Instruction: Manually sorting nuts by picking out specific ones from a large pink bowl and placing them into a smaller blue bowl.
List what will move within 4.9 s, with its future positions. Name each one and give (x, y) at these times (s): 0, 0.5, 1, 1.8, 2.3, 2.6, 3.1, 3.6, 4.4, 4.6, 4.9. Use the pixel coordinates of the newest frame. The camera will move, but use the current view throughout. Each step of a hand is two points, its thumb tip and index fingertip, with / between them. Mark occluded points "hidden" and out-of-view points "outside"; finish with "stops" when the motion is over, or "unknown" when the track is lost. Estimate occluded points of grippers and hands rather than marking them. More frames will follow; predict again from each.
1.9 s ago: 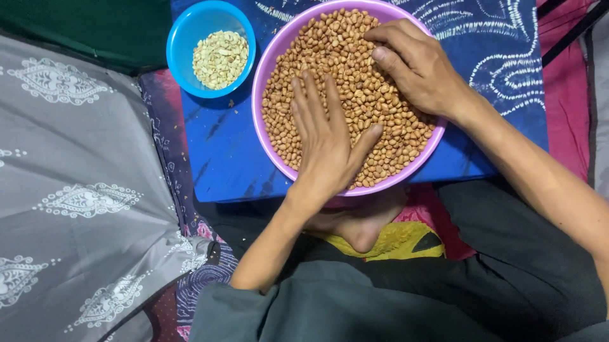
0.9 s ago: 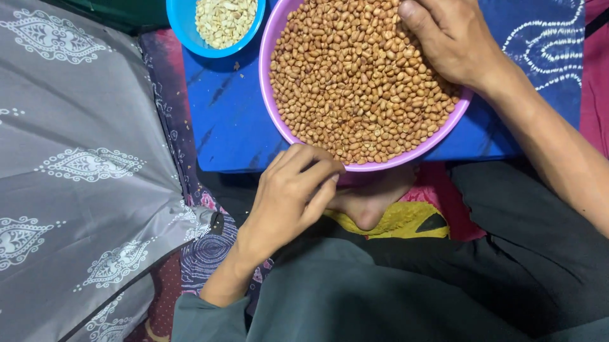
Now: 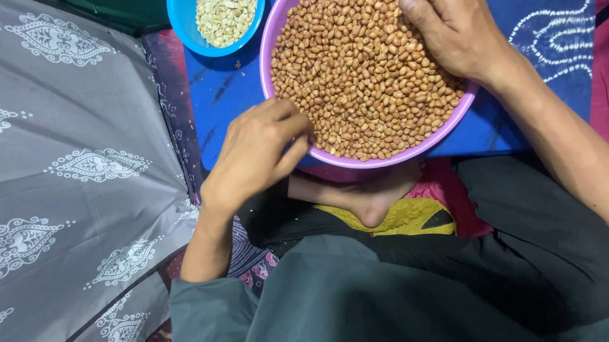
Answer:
pale split peanut: hidden hidden hidden (343, 156) (328, 139) (320, 98) hidden hidden hidden hidden hidden
left hand: (304, 140)/(304, 138) (309, 147)/(307, 142) (315, 157)/(315, 146) (332, 159)/(330, 150) (330, 146)/(324, 140) (321, 107)/(323, 98) (313, 72)/(319, 66) (271, 50)/(275, 36) (335, 143)/(329, 139) (334, 144)/(329, 142) (331, 139)/(327, 134)
right hand: (410, 3)/(419, 20) (410, 4)/(423, 22) (408, 8)/(418, 24) (412, 10)/(417, 18) (410, 8)/(416, 19) (413, 9)/(417, 14) (408, 15)/outside (413, 13)/outside (360, 152)/(368, 146) (355, 162)/(363, 151) (346, 155)/(355, 150)

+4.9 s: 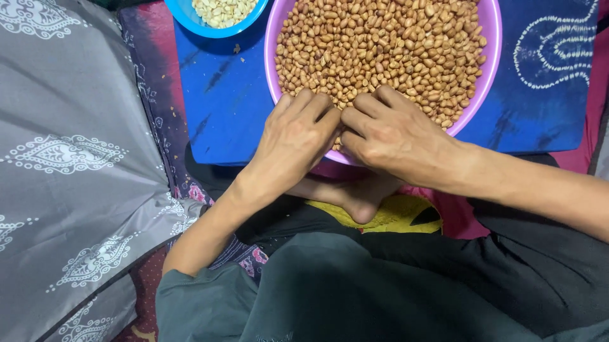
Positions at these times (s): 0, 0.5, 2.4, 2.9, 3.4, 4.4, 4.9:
left hand: (337, 127)/(333, 120) (327, 100)/(324, 95) (311, 119)/(316, 113) (340, 124)/(344, 113) (338, 109)/(336, 99) (345, 57)/(348, 47) outside
right hand: (351, 144)/(361, 138) (351, 126)/(358, 116) outside (401, 27)/(399, 18) (404, 6)/outside (413, 11)/(409, 0) (336, 131)/(339, 126)

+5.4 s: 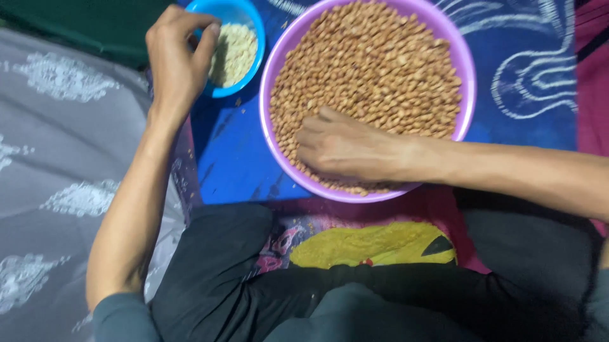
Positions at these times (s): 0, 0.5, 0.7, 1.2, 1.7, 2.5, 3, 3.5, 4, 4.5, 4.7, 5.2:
left hand: (215, 24)/(214, 21) (336, 97)/(344, 83) (340, 96)/(348, 87) (293, 64)/(287, 55) (219, 51)/(226, 41) (330, 146)/(330, 136) (335, 144)/(335, 141) (337, 135)/(334, 137) (337, 125)/(336, 119) (306, 89)/(305, 86) (235, 54)/(234, 51) (217, 56)/(214, 40)
right hand: (320, 160)/(315, 153) (347, 85)/(352, 73) (347, 89)/(352, 78) (358, 88)/(355, 77) (361, 105)/(362, 98) (374, 155)/(377, 150) (370, 148)/(371, 142) (370, 147)/(370, 142) (369, 121)/(359, 114) (360, 115)/(366, 111) (370, 99)/(373, 94) (377, 86)/(371, 76)

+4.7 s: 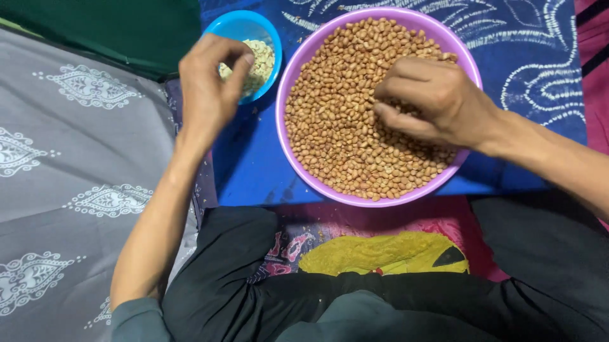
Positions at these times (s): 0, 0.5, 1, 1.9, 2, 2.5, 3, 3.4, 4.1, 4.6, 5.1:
handful of brown peanuts: hidden hidden hidden (361, 105) (366, 99) (379, 83) hidden hidden hidden hidden hidden
left hand: (249, 59)/(248, 55) (230, 61)/(228, 45) (311, 172)/(306, 121) (328, 96)/(357, 96) (331, 91)/(357, 86) (349, 53)/(391, 55) (337, 88)/(356, 71) (356, 103)/(371, 83) (333, 104)/(341, 94) (336, 108)/(343, 97) (334, 100)/(332, 94)
right hand: (380, 103)/(384, 98) (388, 90)/(382, 80) (399, 106)/(395, 95) (415, 83)/(409, 81) (419, 83)/(411, 83) (420, 79)/(417, 74) (419, 83)/(411, 75) (407, 92)/(398, 76) (399, 101)/(382, 86) (401, 104)/(393, 89) (393, 103)/(392, 91)

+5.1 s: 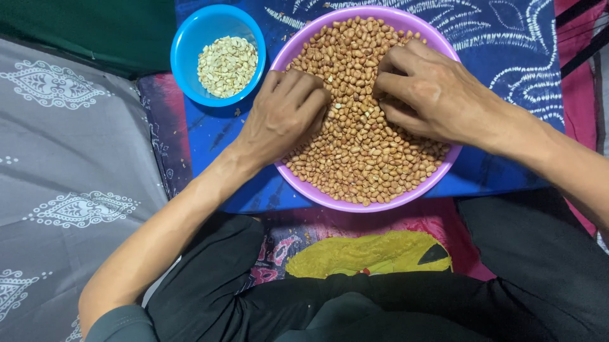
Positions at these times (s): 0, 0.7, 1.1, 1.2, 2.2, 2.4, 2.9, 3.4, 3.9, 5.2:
left hand: (325, 100)/(324, 94) (203, 55)/(206, 48) (225, 64)/(225, 53) (234, 68)/(234, 48) (335, 106)/(330, 99) (305, 67)/(298, 67) (217, 44)/(209, 45) (264, 53)/(267, 48) (363, 108)/(375, 98) (224, 40)/(222, 37)
right hand: (385, 103)/(384, 91) (388, 103)/(387, 91) (387, 104)/(386, 90) (387, 104)/(384, 90) (388, 101)/(387, 92) (387, 101)/(385, 91) (385, 95)/(387, 91) (377, 86)/(380, 87) (377, 97)/(378, 93) (372, 111)/(370, 110)

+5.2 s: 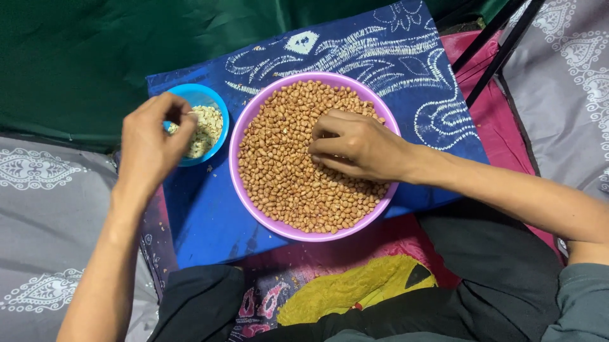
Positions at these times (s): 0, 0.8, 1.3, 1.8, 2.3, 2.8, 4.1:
left hand: (191, 118)/(189, 116) (245, 140)/(249, 126) (278, 140)/(278, 132) (279, 138)/(281, 133) (283, 139)/(283, 132) (283, 140)/(278, 138) (207, 137)/(201, 137)
right hand: (316, 154)/(315, 153) (327, 160)/(312, 154) (323, 159)/(316, 150) (320, 159)/(320, 151) (327, 159)/(327, 148) (333, 160)/(330, 149) (320, 156)/(315, 154)

